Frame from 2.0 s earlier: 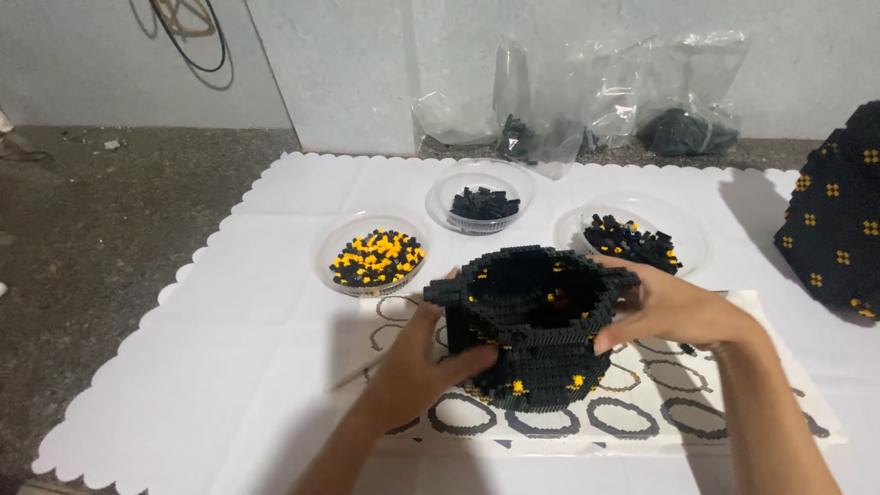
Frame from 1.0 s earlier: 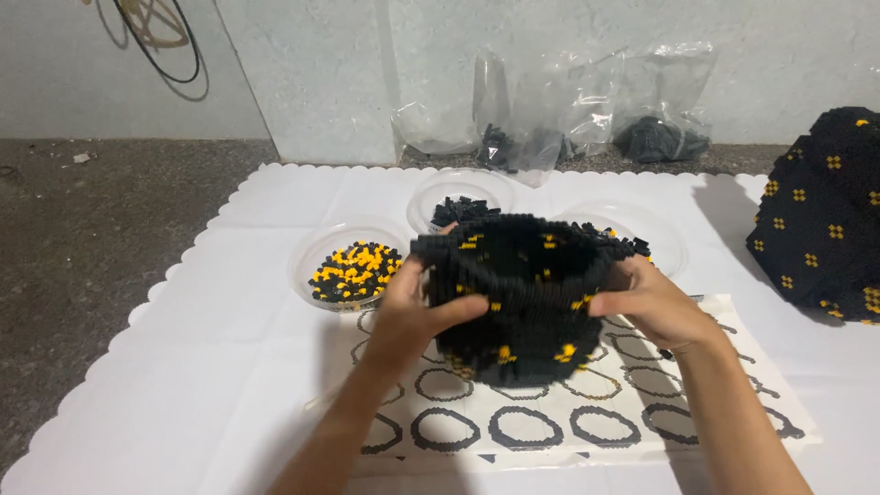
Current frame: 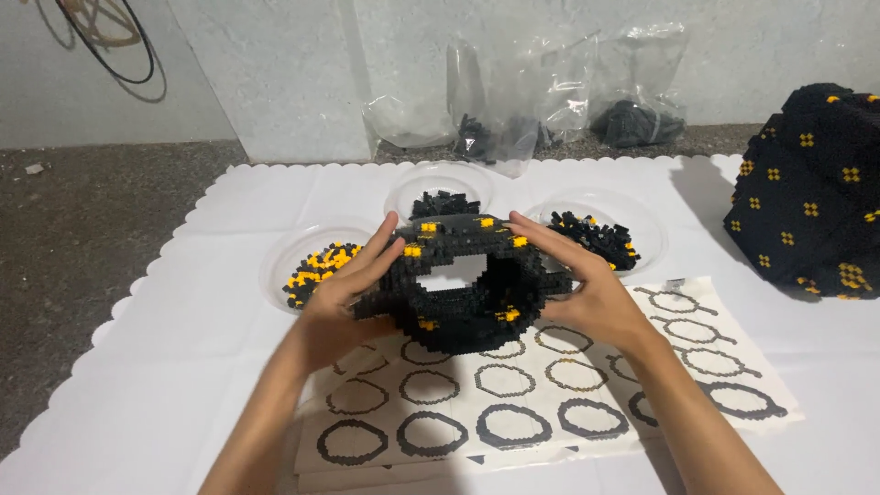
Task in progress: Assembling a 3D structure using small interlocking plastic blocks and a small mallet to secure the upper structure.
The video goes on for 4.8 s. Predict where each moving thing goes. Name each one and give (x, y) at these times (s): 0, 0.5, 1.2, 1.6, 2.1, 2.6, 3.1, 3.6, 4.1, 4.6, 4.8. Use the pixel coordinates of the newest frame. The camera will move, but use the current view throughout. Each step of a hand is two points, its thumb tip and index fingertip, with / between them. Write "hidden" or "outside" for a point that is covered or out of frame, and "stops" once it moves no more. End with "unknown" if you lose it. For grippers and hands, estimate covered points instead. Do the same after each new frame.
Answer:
hollow black and yellow block structure with side pegs: (465, 283) (454, 302) (460, 296) stops
left hand: (400, 328)/(407, 239) (361, 319)/(394, 270) (388, 327)/(401, 255) (391, 328)/(402, 251) (397, 307)/(403, 249) (395, 314)/(402, 259) (397, 314)/(403, 258) (395, 308)/(401, 257) stops
right hand: (513, 317)/(512, 225) (512, 353)/(513, 218) (570, 307)/(541, 235) (698, 205)/(700, 195) (703, 205)/(702, 202) (694, 209)/(692, 205) (642, 227)/(638, 203) (613, 243)/(606, 240) (621, 273)/(608, 273) (616, 277)/(609, 270) (617, 256)/(606, 252)

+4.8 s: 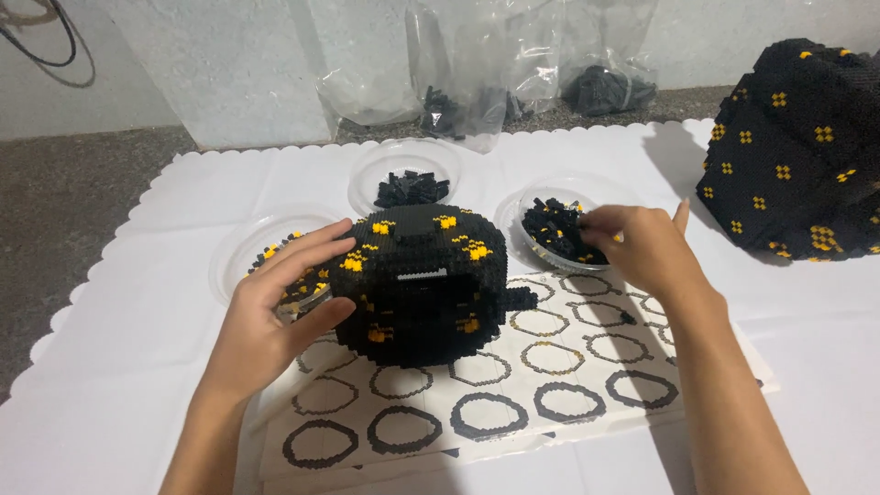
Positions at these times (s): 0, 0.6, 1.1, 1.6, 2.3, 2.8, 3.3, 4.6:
hollow black and yellow block structure with side pegs: (419, 285) (409, 280) (406, 282) (406, 275) (419, 287) (422, 288) (425, 285) (401, 284)
left hand: (352, 301)/(355, 246) (266, 258)/(270, 244) (282, 247)/(308, 246) (280, 210)/(290, 201) (428, 280)/(445, 277) (450, 286)/(463, 293) (436, 282)/(436, 254) (378, 295)/(375, 234)
right hand: (589, 232)/(578, 228) (460, 281)/(441, 237) (460, 282)/(442, 237) (457, 280)/(443, 221) (454, 279)/(443, 246) (467, 285)/(460, 273) (467, 275)/(454, 270) (452, 258)/(456, 240)

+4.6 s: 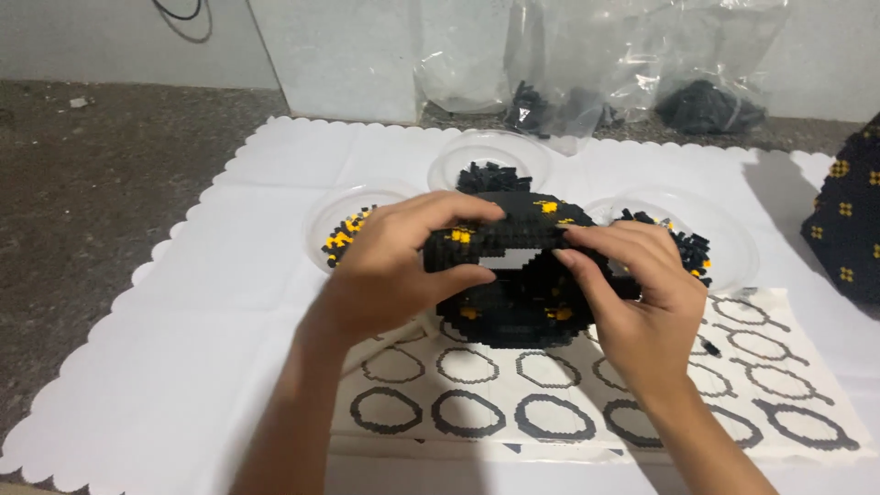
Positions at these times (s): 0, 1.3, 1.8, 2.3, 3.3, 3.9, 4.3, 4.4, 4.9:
left hand: (490, 276)/(498, 215) (523, 233)/(521, 230) (523, 233)/(522, 229) (522, 234)/(523, 228) (530, 235)/(524, 228) stops
right hand: (564, 253)/(575, 234) (564, 243)/(580, 222) (563, 240)/(576, 223) (562, 239)/(573, 229) (560, 244)/(559, 236) (560, 245)/(555, 242) stops

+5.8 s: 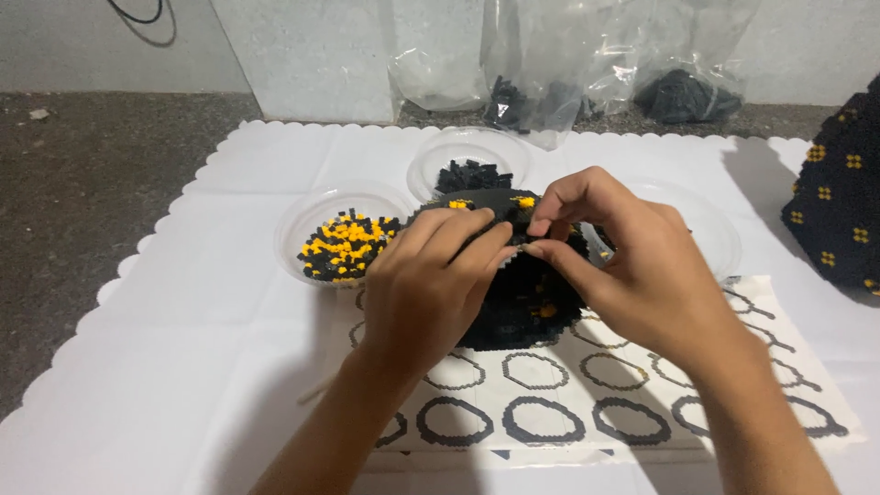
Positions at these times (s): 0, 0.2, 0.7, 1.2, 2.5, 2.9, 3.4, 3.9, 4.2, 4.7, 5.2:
right hand: (534, 250)/(539, 226) (539, 250)/(536, 230) (537, 253)/(540, 238) (539, 253)/(543, 238) (543, 254)/(571, 232) (540, 257)/(566, 230) (533, 250)/(540, 240) (545, 248)/(544, 248) (542, 251)/(538, 246) (546, 250)/(578, 214) (547, 253)/(578, 215)

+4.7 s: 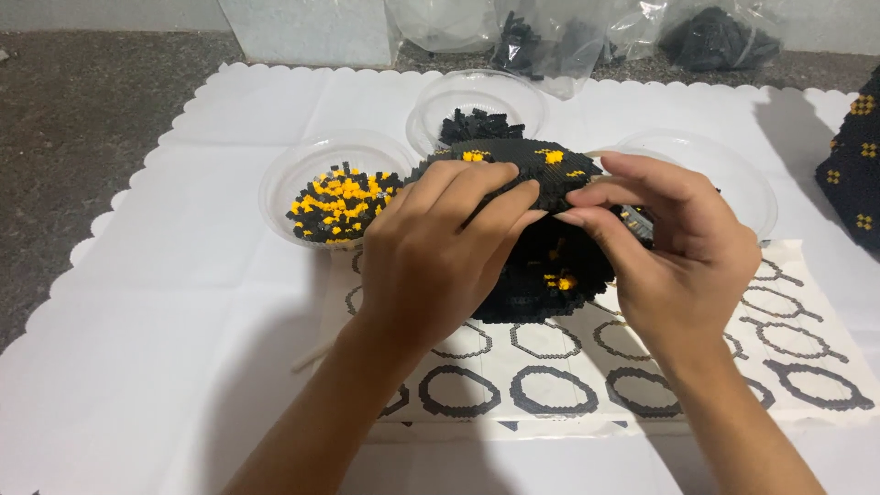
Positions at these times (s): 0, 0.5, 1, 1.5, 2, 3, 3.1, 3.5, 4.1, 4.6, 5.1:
small white mallet: (311, 357) (311, 357) (311, 357) (311, 357) (311, 357) (331, 337) (382, 323) (513, 289) (514, 291) (506, 272) (516, 271)
left hand: (538, 204)/(531, 187) (538, 205)/(533, 187) (538, 206)/(534, 188) (539, 206)/(534, 189) (542, 207)/(542, 195) (306, 398)/(312, 386) (335, 399)/(345, 383) (472, 362)/(474, 335) (474, 364)/(480, 337) stops
right hand: (571, 206)/(613, 163) (572, 209)/(613, 164) (575, 209)/(613, 170) (575, 212)/(605, 173) (568, 231)/(598, 154) (556, 213)/(548, 177) (555, 214)/(546, 180) (567, 218)/(547, 189) (572, 221)/(548, 193) (560, 225)/(551, 194) (568, 220)/(554, 191)

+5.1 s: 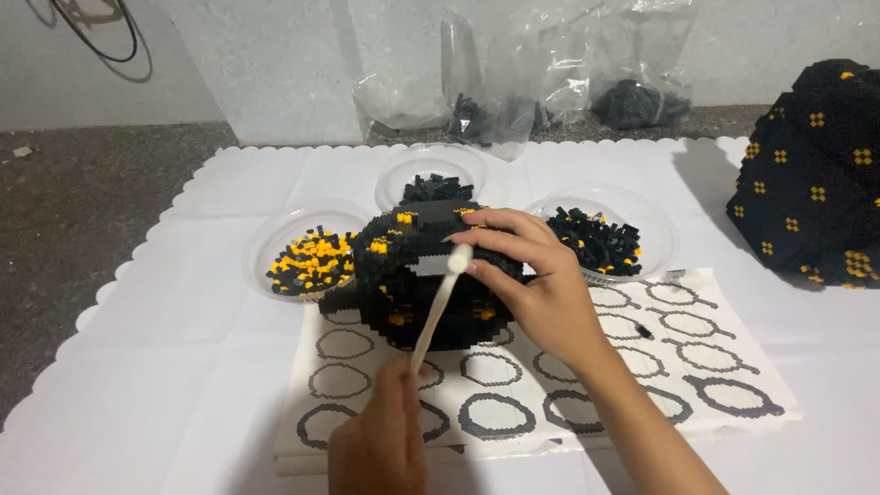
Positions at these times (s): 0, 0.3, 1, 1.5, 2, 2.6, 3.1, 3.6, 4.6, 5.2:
small white mallet: (439, 307) (428, 306) (440, 305) (444, 309) (255, 297) (285, 407) (257, 409) stops
left hand: (406, 389)/(418, 368) (408, 383)/(415, 366) (408, 383)/(416, 369) (403, 384)/(413, 368) (209, 375)/(240, 356) (236, 416)/(245, 387) (472, 253)/(466, 246) (375, 278)/(377, 240) (363, 267)/(367, 242) (390, 251)/(390, 229)
right hand: (468, 263)/(455, 242) (468, 263)/(454, 243) (471, 263)/(455, 240) (470, 262)/(454, 242) (467, 267)/(453, 244) (464, 266)/(475, 203) (467, 265)/(476, 206) (469, 261)/(469, 216) (474, 270)/(485, 211) (614, 183)/(597, 173)

